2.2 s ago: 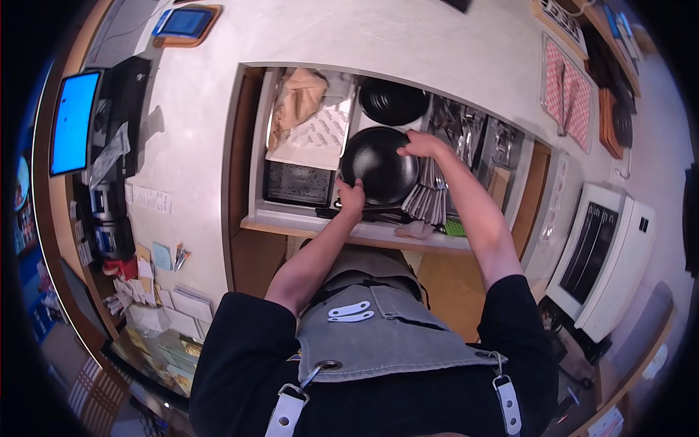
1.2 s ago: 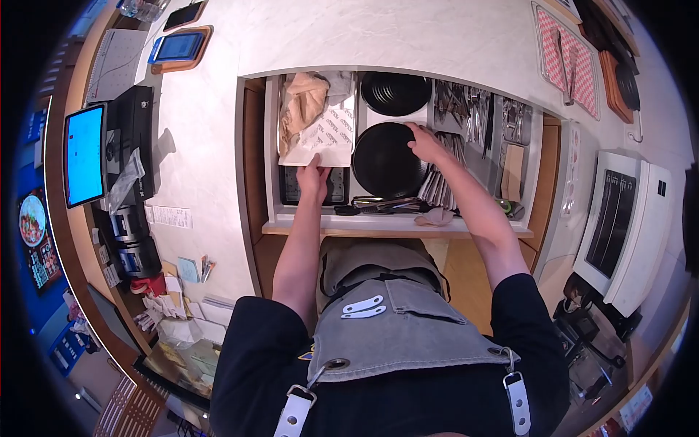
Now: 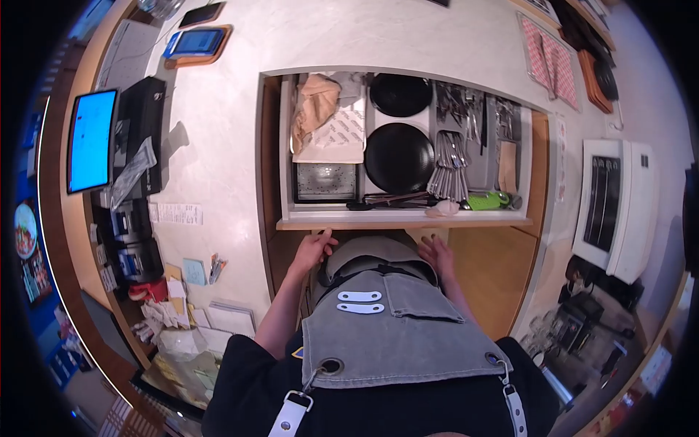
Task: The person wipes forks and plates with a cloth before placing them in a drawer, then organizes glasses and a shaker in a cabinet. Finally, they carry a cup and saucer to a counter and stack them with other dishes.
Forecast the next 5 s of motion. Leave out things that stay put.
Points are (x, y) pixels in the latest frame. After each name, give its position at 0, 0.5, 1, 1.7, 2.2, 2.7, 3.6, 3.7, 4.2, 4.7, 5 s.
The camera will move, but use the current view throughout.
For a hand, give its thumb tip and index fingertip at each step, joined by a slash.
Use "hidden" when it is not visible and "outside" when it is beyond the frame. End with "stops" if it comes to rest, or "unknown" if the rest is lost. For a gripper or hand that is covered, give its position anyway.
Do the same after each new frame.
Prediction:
wood-front cutlery drawer: (404, 168) (403, 160) (411, 129) (430, 101) stops
left cabinet door: hidden hidden hidden (464, 278) (464, 278) (464, 278) (469, 315) (469, 319) (452, 316) stops
right cabinet door: hidden hidden hidden (446, 360) (446, 360) (446, 360) (451, 379) (450, 382) (426, 394) (426, 404) (434, 406)
left hand: (330, 230)/(334, 244) (330, 215)/(340, 219) (327, 157)/(339, 159) (374, 248)/(369, 242) (435, 347)/(434, 337) (460, 322)/(459, 315) (470, 385)/(484, 384) (467, 388)/(480, 387) (439, 376)/(447, 374) (451, 360)/(460, 356) (484, 380)/(497, 382)
right hand: (437, 237)/(431, 235) (444, 209)/(434, 207) (419, 225)/(416, 217) (400, 332)/(399, 329) (393, 373)/(391, 369) (395, 374)/(391, 369) (466, 401)/(474, 402) (464, 402)/(470, 402) (420, 421)/(426, 423) (417, 426)/(425, 432) (467, 412)/(475, 417)

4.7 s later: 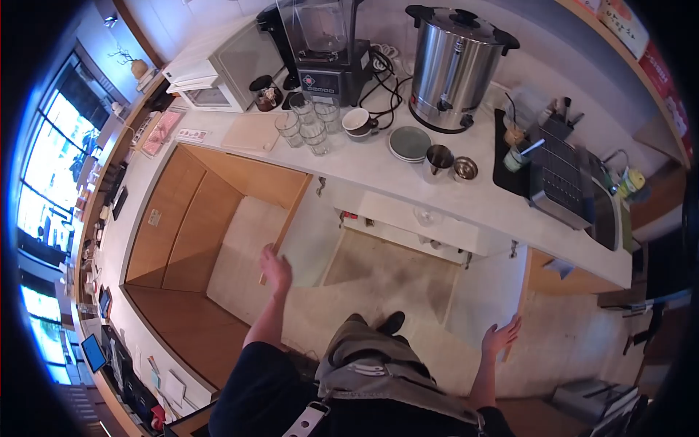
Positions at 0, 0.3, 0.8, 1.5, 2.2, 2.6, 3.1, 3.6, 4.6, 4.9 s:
left cabinet door: (304, 232) (273, 229) stops
pale pink cutting board: (251, 132) (251, 132) hidden hidden (259, 142) (247, 144) (186, 185) (293, 255) (346, 175) (345, 163)
left hand: (283, 256)/(275, 245) (371, 205)/(368, 183) (375, 189)/(375, 178) (269, 176)/(265, 168) (257, 169)/(254, 147) (256, 167)/(255, 152) (217, 204)/(205, 202) (314, 286)/(303, 288) (347, 192)/(341, 186) (346, 179)/(335, 174)
right hand: (498, 326)/(516, 314) (472, 234)/(484, 217) (467, 215)/(472, 206) (468, 212)/(474, 209) (467, 214)/(474, 211) stops

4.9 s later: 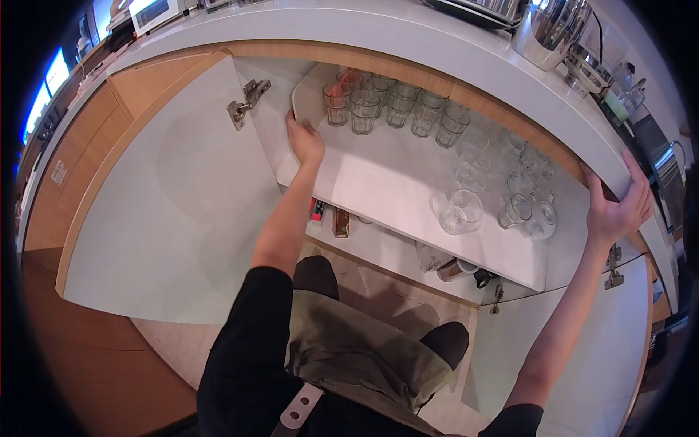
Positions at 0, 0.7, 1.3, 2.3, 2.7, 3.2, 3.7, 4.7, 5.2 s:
pale pink cutting board: (311, 96) (320, 89) (324, 87) (333, 80) stops
left hand: (308, 125)/(289, 113) (331, 110)/(307, 107) (342, 121)/(321, 109) (427, 149)/(413, 132) (444, 140)/(432, 136) (430, 131)/(416, 127) (433, 133)/(412, 119) (401, 123)/(383, 105) (404, 123)/(381, 109)

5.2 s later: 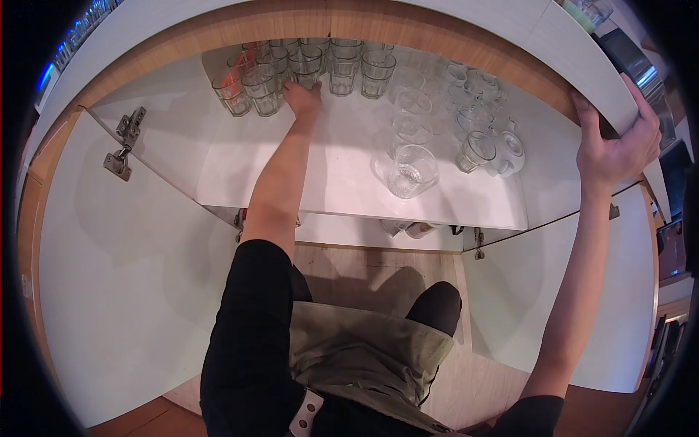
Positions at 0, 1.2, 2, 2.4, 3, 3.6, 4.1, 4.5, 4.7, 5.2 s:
clear faceted glass tumbler: hidden hidden hidden hidden hidden hidden (210, 322) (325, 183) (336, 150) (337, 122)
clear faceted glass tumbler: hidden hidden hidden hidden hidden hidden hidden (154, 250) (242, 160) (284, 114)
left hand: (319, 86)/(289, 79) (384, 95)/(359, 83) (371, 113)/(356, 98) unknown
right hand: (573, 90)/(619, 78) (574, 90)/(621, 78) (580, 97)/(630, 79) (589, 101)/(637, 83) unknown

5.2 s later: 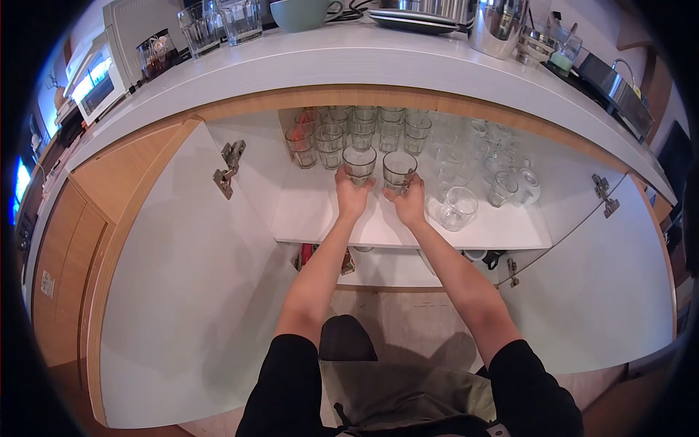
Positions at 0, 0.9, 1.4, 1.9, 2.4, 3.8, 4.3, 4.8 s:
clear faceted glass tumbler: (399, 173) (393, 149) stops
clear faceted glass tumbler: (358, 165) (361, 147) stops
clear faceted glass tumbler: (240, 20) (240, 20) (240, 20) (240, 20) (240, 20) (340, 2) (345, 7) (388, 201)
clear faceted glass tumbler: (200, 29) (200, 29) (200, 29) (200, 29) (200, 29) (196, 29) (197, 36) (191, 46)
left hand: (373, 180)/(349, 168) (366, 170)/(357, 170) (364, 172)/(363, 166) (375, 181)/(367, 174) outside (209, 33)/(178, 41) (212, 40)/(169, 40) (213, 42)/(207, 49)
right hand: (385, 191)/(408, 174) (390, 170)/(402, 166) (388, 179)/(394, 165) (543, 176)/(548, 165) (601, 122)/(596, 110) (356, 23)/outside (345, 25)/outside (398, 249)/(404, 182)

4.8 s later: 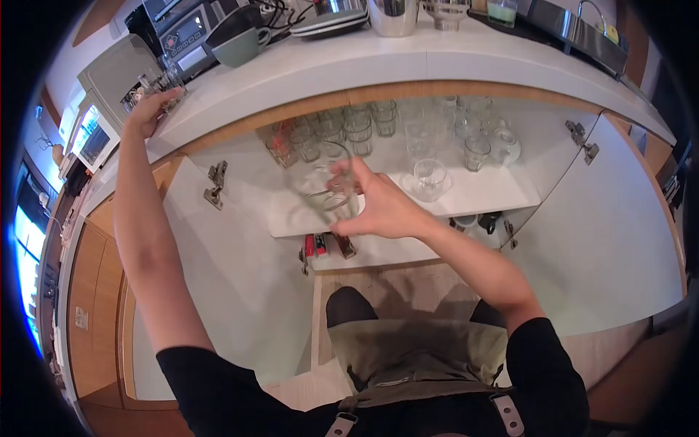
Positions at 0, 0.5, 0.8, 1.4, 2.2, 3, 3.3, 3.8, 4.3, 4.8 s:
clear faceted glass tumbler: (329, 188) (384, 144) (387, 131) stops
clear faceted glass tumbler: (164, 94) (166, 87) (164, 88) (161, 91) (285, 193) (273, 165) (271, 169) stops
steel cocktail shaker cup: (393, 16) (393, 16) (393, 16) (393, 16) (393, 16) (393, 16) (393, 16) (393, 1) outside (527, 19)
steel shaker lid: (446, 13) (446, 13) (446, 13) (446, 13) (446, 13) (446, 13) (446, 13) (447, 8) outside outside
left hand: (179, 89)/(177, 94) (185, 86)/(176, 92) (185, 86)/(168, 86) (177, 85)/(141, 90) (310, 205)/(272, 188) (295, 172)/(264, 169) (293, 178)/(266, 179) outside (435, 12)/outside (561, 85)/outside
right hand: (338, 226)/(339, 169) (371, 160)/(396, 146) (376, 146)/(401, 134) (353, 195)/(372, 169) (522, 67)/(520, 50) (522, 66)/(517, 49) (523, 67)/(521, 51) (451, 15)/outside outside unknown

